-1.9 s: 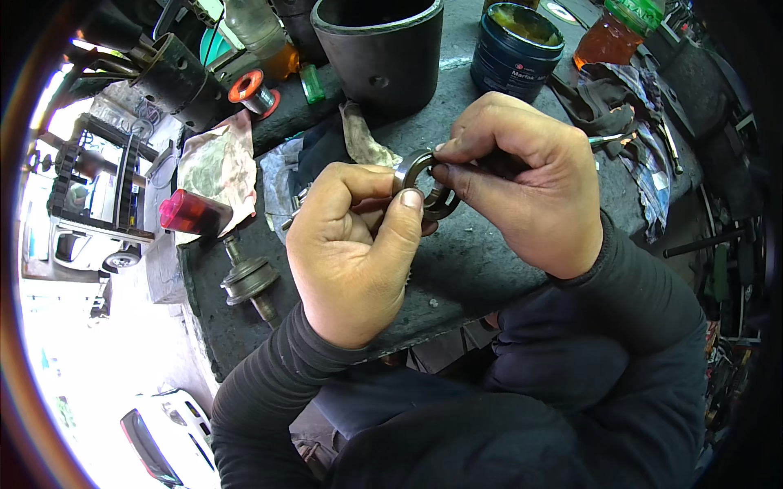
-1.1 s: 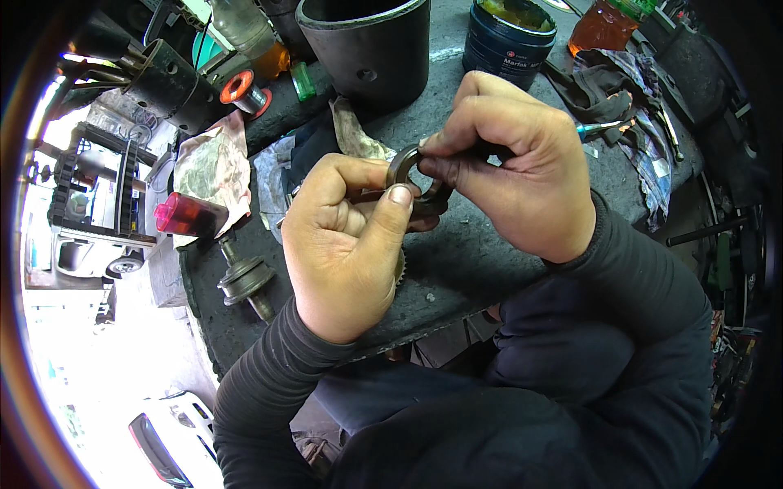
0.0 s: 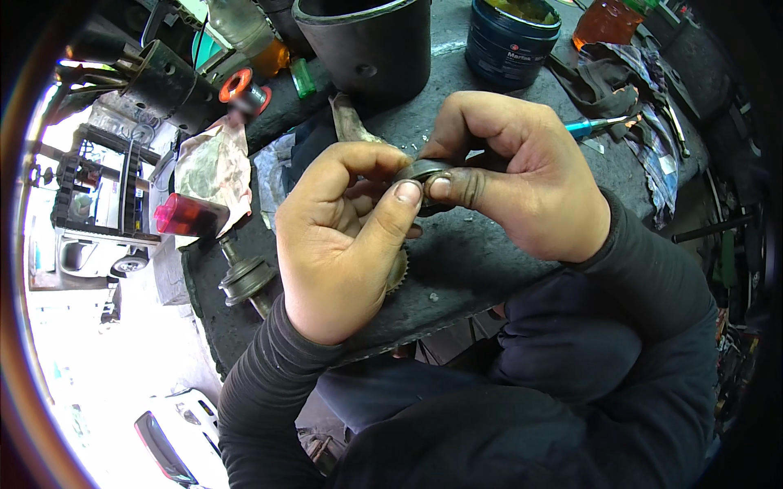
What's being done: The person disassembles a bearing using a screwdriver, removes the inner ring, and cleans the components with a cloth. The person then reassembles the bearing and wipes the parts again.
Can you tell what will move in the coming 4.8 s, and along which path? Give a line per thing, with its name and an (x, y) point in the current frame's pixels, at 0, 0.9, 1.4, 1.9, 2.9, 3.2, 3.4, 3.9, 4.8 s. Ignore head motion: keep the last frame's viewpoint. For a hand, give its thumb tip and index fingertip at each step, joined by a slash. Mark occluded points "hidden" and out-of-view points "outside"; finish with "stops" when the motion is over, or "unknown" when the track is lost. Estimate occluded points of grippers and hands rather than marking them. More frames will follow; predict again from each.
dark metal bearing ring: (426, 185) (414, 178) (409, 178) (419, 176) (415, 199) (422, 202) (419, 193) (419, 180) (398, 164)
left hand: (410, 186)/(399, 160) (401, 179)/(386, 165) (388, 163)/(383, 157) (389, 170)/(397, 168) (402, 204)/(386, 228) (410, 209)/(391, 235) (402, 199)/(400, 223) (395, 183)/(402, 188) (369, 150)/(390, 170)
right hand: (423, 185)/(432, 167) (414, 161)/(407, 154) (415, 160)/(399, 154) (423, 156)/(416, 150) (411, 172)/(393, 176) (414, 180)/(399, 175) (415, 173)/(401, 170) (431, 151)/(410, 147) (425, 175)/(382, 121)

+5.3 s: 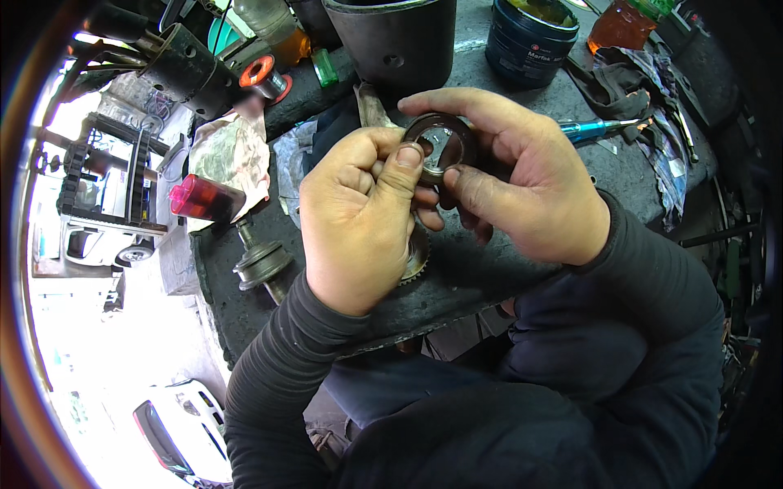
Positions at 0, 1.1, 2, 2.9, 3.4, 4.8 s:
dark metal bearing ring: (437, 147) (447, 146) (441, 150) (458, 174) (446, 155) (443, 168)
left hand: (412, 141)/(424, 146) (430, 161)/(432, 178) (424, 164)/(424, 180) (438, 181)/(431, 200) (430, 158)/(433, 173) (431, 163)/(430, 151)
right hand: (454, 176)/(404, 105) (450, 190)/(404, 117) (455, 139)/(430, 135) (457, 152)/(436, 152) (465, 133)/(439, 131) (452, 153)/(434, 150)

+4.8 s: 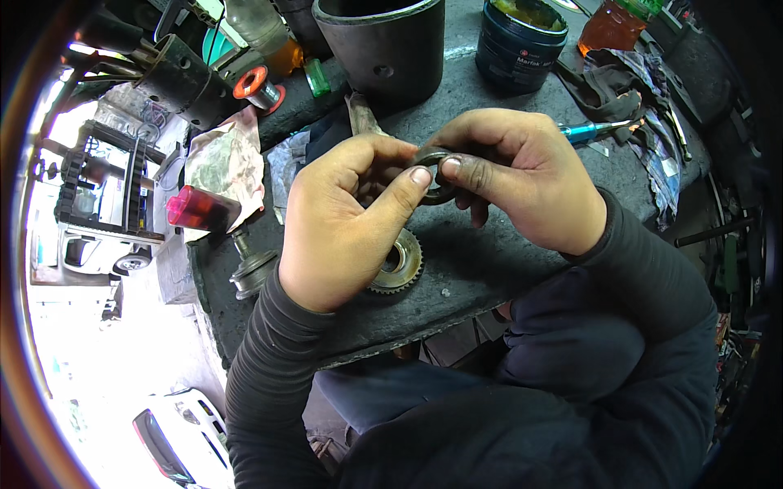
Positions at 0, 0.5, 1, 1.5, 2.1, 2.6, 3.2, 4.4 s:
dark metal bearing ring: (433, 176) (424, 162) (413, 167) (405, 180) (415, 178) (432, 184) (439, 193) (415, 162)
blue-handled screwdriver: (579, 132) (579, 132) (579, 132) (579, 132) (559, 138) (563, 131) (669, 144) (523, 303)
left hand: (421, 171)/(420, 160) (415, 174)/(399, 169) (403, 179)/(393, 179) (388, 161)/(398, 159) (384, 148)/(409, 148) (404, 156)/(417, 157) (426, 177)/(427, 171) (399, 161)/(401, 147)
right hand: (441, 161)/(424, 158) (430, 154)/(403, 134) (411, 157)/(394, 147) (418, 162)/(400, 139) (555, 151)/(532, 119) (517, 139)/(514, 125) (667, 202)/(684, 135) (539, 474)/(527, 469)

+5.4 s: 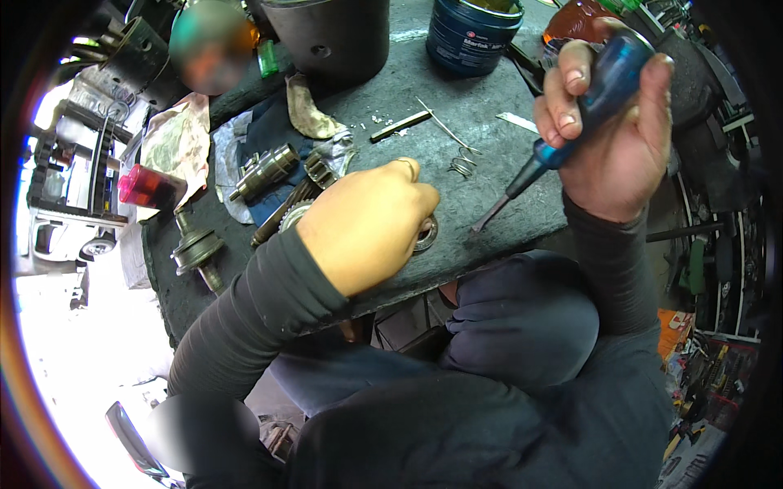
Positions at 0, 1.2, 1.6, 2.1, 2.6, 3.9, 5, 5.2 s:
blue-handled screwdriver: (573, 128) (519, 129) (515, 117) (506, 121) (492, 118) (499, 127) (490, 135) (485, 132)
left hand: (416, 223)/(420, 206) (391, 292)/(417, 244) (396, 268)/(414, 239) stops
right hand: (674, 78)/(597, 16) (653, 68)/(558, 27) (639, 56)/(539, 24) (639, 55)/(521, 37) (617, 31)/(479, 32) (650, 63)/(528, 58) (636, 44)/(479, 86) (615, 30)/(455, 86)

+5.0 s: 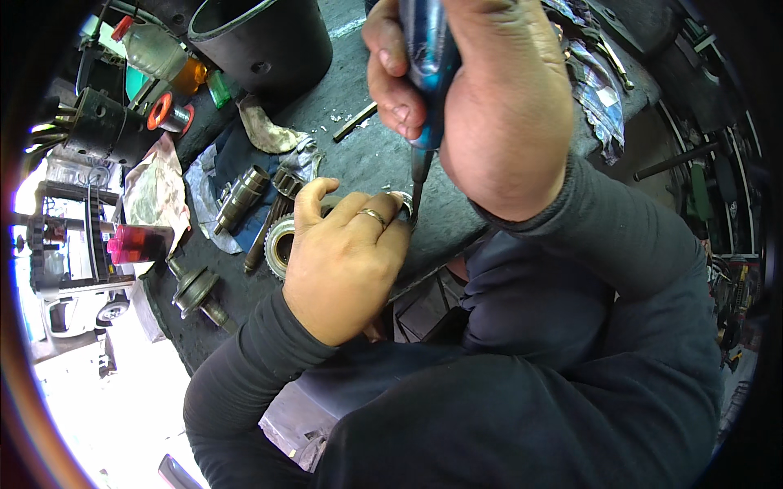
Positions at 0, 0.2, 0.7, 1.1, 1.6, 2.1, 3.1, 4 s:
blue-handled screwdriver: (427, 100) (415, 98) (428, 82) (467, 94) (488, 86) (462, 79) (513, 19) (477, 76)
left hand: (390, 248)/(399, 228) (389, 248)/(401, 227) (389, 246)/(399, 225) (388, 244)/(399, 226) (386, 245)/(396, 228) (388, 245)/(397, 230) (399, 247)/(401, 224) (400, 262)/(411, 232)
right hand: outside/(397, 51) outside/(372, 60) outside/(375, 55) outside/(402, 31) unknown

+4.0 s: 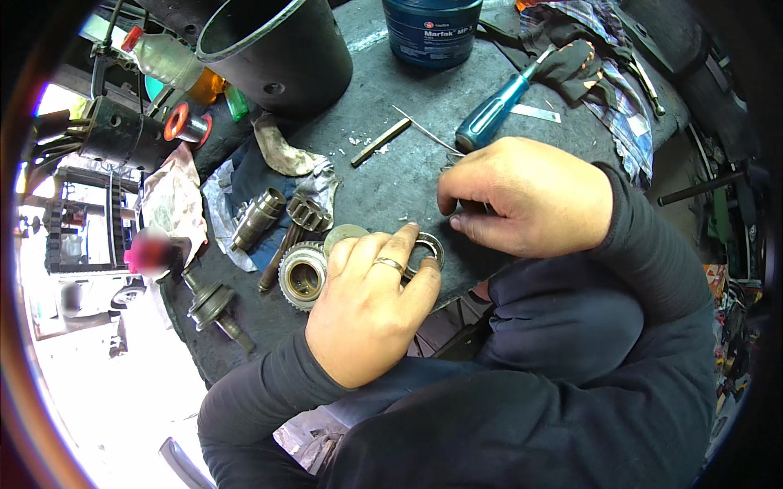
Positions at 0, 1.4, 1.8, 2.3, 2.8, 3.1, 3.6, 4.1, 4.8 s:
dark metal bearing ring: (421, 253) (378, 156) (354, 113) (364, 110) (374, 106) (371, 113) (367, 126) (357, 157) (311, 200)
left hand: (412, 294)/(424, 265) (350, 193)/(331, 184) (348, 162)/(341, 160) (349, 181)/(337, 190) (351, 177)/(335, 176) (360, 180)/(339, 176) (347, 184)/(324, 177) (348, 187)/(324, 177) (321, 226)/(296, 238)
right hand: (464, 221)/(459, 207) (417, 136)/(400, 127) (389, 90)/(376, 82) (382, 116)/(358, 108) (411, 74)/(388, 71) (398, 104)/(382, 102) (398, 89)/(375, 86) (368, 142)/(338, 144) (337, 184)/(291, 181)

